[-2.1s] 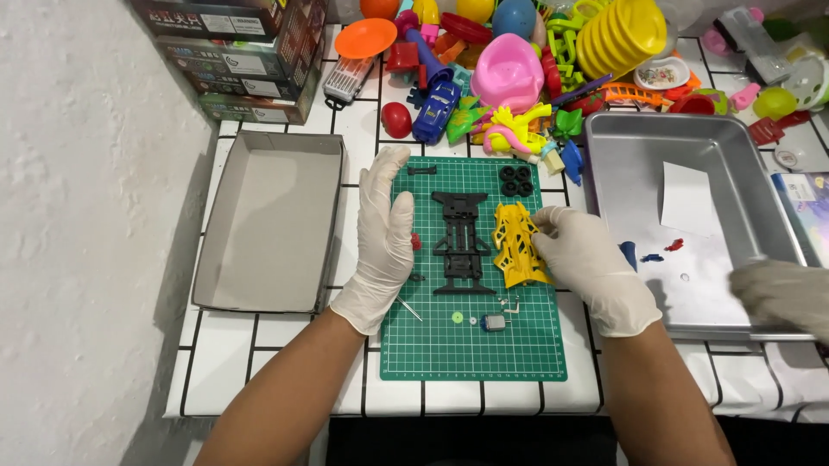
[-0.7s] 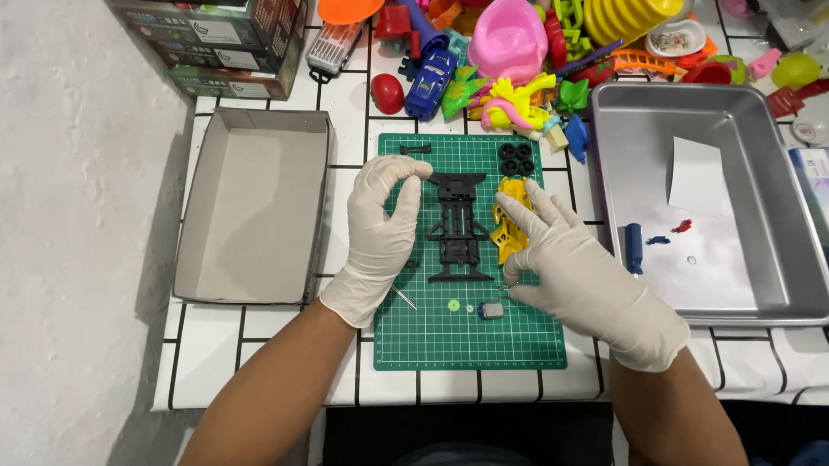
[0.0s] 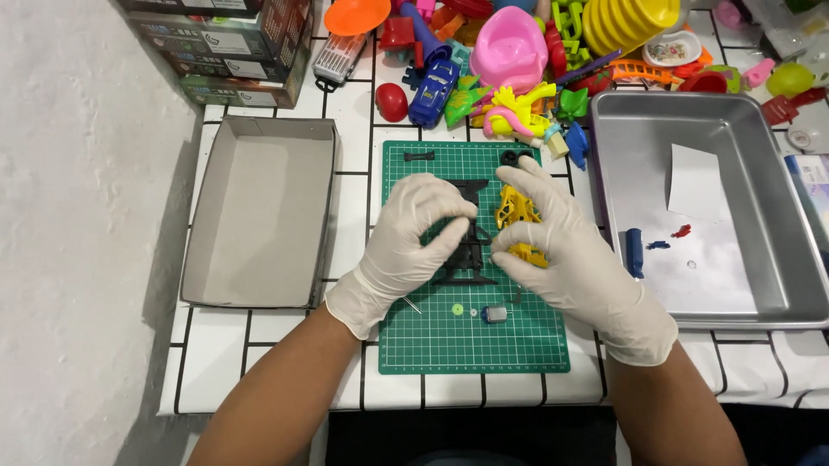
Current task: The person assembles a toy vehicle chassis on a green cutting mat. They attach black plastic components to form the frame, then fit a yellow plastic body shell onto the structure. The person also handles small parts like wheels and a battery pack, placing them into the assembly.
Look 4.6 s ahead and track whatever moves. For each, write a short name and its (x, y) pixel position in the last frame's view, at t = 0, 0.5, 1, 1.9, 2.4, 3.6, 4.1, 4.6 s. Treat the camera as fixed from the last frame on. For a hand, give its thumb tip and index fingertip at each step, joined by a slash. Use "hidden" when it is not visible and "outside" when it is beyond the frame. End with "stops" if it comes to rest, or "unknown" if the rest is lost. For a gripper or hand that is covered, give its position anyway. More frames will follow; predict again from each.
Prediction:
small metal contact clip: (492, 250) (493, 241) (486, 235) (483, 234) (487, 233) hidden hidden hidden
left hand: (466, 217)/(473, 214) (491, 250)/(494, 237) (492, 238)/(490, 230) (490, 236)/(487, 228) (485, 238)/(473, 205) (456, 288)/(455, 237) stops
right hand: (493, 255)/(501, 262) (498, 241)/(494, 243) (486, 236)/(487, 226) (482, 239)/(484, 229) (491, 231)/(488, 228) (459, 249)/(464, 248) stops

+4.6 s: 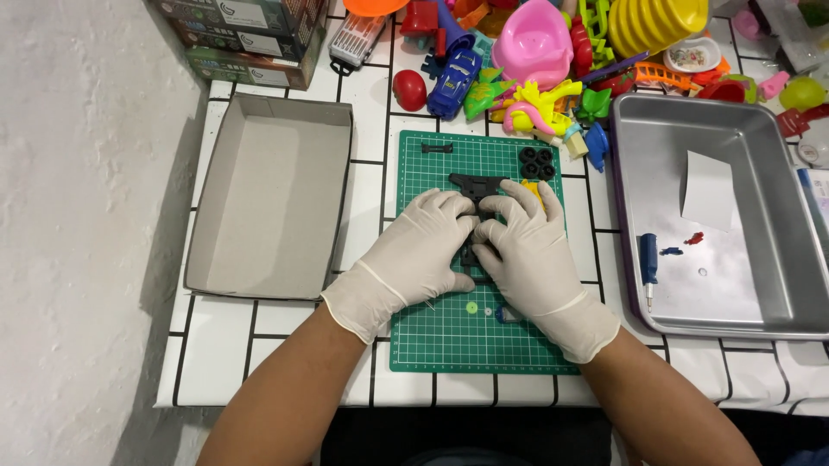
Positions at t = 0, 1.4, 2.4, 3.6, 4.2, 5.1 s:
left hand: (474, 287)/(472, 228) (473, 289)/(479, 218) (474, 286)/(485, 197) (472, 284)/(487, 192) stops
right hand: (479, 244)/(485, 242) (475, 244)/(483, 236) (481, 245)/(485, 239) (483, 240)/(484, 235) (491, 245)/(482, 246) (501, 242)/(490, 239)

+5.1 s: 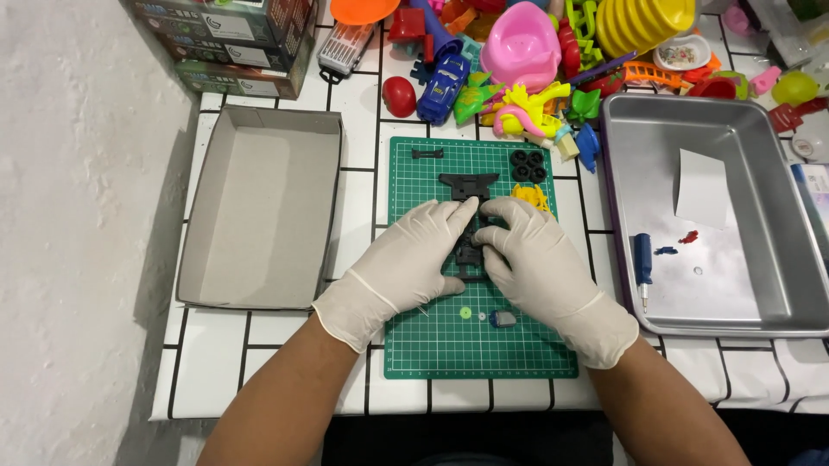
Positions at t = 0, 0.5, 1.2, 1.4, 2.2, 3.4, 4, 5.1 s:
black plastic chassis: (470, 229) (472, 230) (471, 229) (471, 231) (473, 235) (472, 235) (473, 236) (504, 177)
left hand: (459, 289)/(475, 194) (462, 285)/(480, 192) (458, 284)/(480, 190) (458, 287)/(482, 193) (452, 291)/(477, 189) (457, 289)/(479, 188) (457, 292)/(482, 188) (500, 240)/(477, 158)
right hand: (492, 247)/(482, 245) (494, 250)/(479, 250) (498, 255)/(479, 253) (487, 240)/(484, 234) (475, 247)/(485, 246) (476, 252)/(481, 249) (478, 248)/(482, 248) (512, 205)/(525, 163)

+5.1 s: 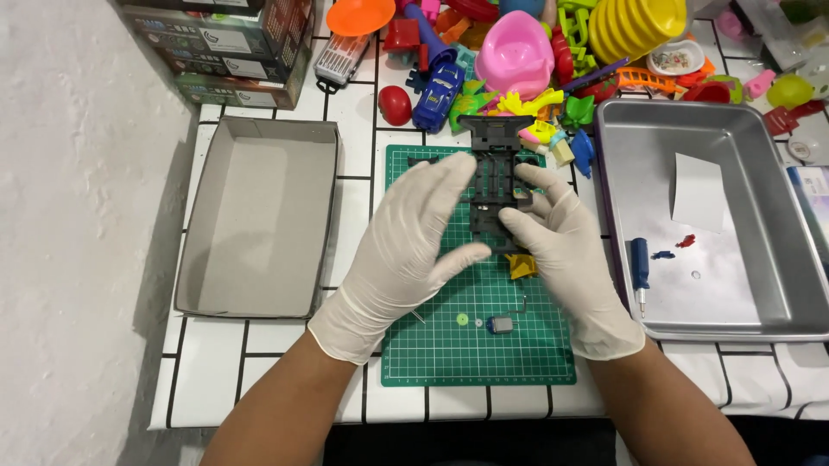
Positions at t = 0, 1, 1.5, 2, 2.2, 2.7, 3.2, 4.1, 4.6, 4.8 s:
black plastic chassis: (496, 185) (491, 195) (493, 195) (493, 197) (491, 196) (492, 198) (496, 200) stops
left hand: (492, 248)/(466, 168) (470, 220)/(474, 203) (470, 219)/(475, 205) (471, 214)/(476, 207) (469, 215)/(474, 210) (471, 218)/(476, 212) (470, 214)/(478, 209) (466, 220)/(475, 208) stops
right hand: (505, 213)/(517, 171) (484, 228)/(499, 184) (485, 226)/(499, 188) (488, 225)/(500, 187) (488, 226)/(499, 188) (486, 225)/(493, 190) (480, 227)/(492, 189) (489, 226)/(488, 213) stops

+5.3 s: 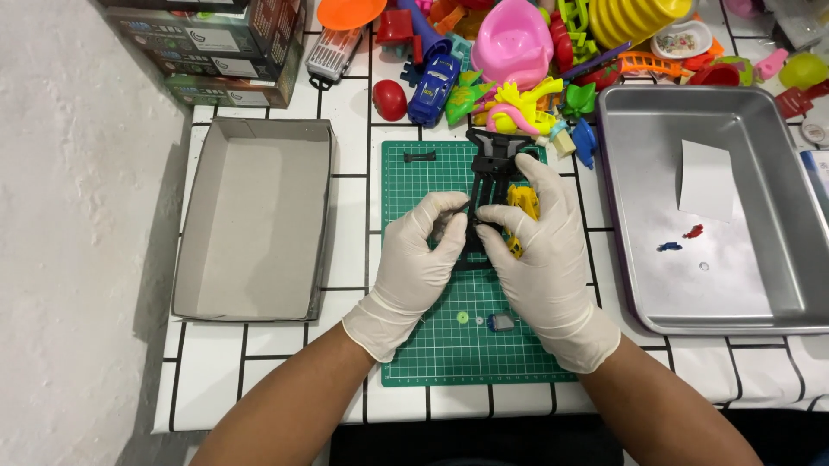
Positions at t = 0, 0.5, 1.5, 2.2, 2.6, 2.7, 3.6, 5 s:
black plastic chassis: (488, 201) (479, 197) (456, 175) (457, 215) (457, 230) stops
small metal contact clip: hidden (470, 218) (447, 200) (453, 234) (453, 239) (452, 240) (452, 252) hidden
left hand: (462, 216)/(471, 206) (451, 206)/(460, 197) (427, 194)/(430, 171) (446, 229)/(440, 220) (446, 241)/(441, 229) (447, 242)/(441, 229) (444, 210)/(440, 205) (450, 210)/(448, 206)
right hand: (486, 222)/(482, 209) (495, 221)/(484, 201) (465, 247)/(491, 174) (466, 283)/(473, 187) (469, 296)/(467, 204) (469, 298)/(467, 205) (542, 292)/(548, 281) (530, 306)/(534, 306)

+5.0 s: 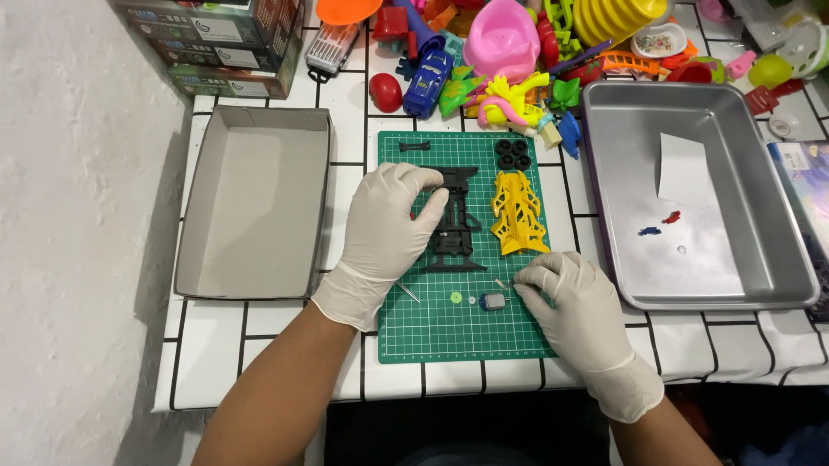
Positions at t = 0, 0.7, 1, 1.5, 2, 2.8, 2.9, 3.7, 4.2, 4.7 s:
bent metal contact strip: (505, 285) (509, 280) (538, 237) (484, 210) (499, 214) (504, 217) (505, 217) (506, 210) (502, 214) (496, 200)
left hand: (444, 190)/(443, 187) (449, 194)/(448, 188) (502, 270)/(497, 208) (482, 221)/(488, 205) (490, 224)/(500, 198) (496, 229)/(505, 217) (498, 231)/(506, 213) (502, 237)/(507, 217) (497, 231)/(504, 214) (495, 223)/(490, 196)
right hand: (520, 286)/(523, 286) (518, 281)/(520, 280) (543, 235)/(548, 234) (486, 206)/(493, 210) (499, 198)/(504, 205) (501, 205)/(508, 211) (500, 203)/(508, 210) (504, 205)/(513, 216) (498, 206)/(506, 215) (496, 200)/(505, 196)

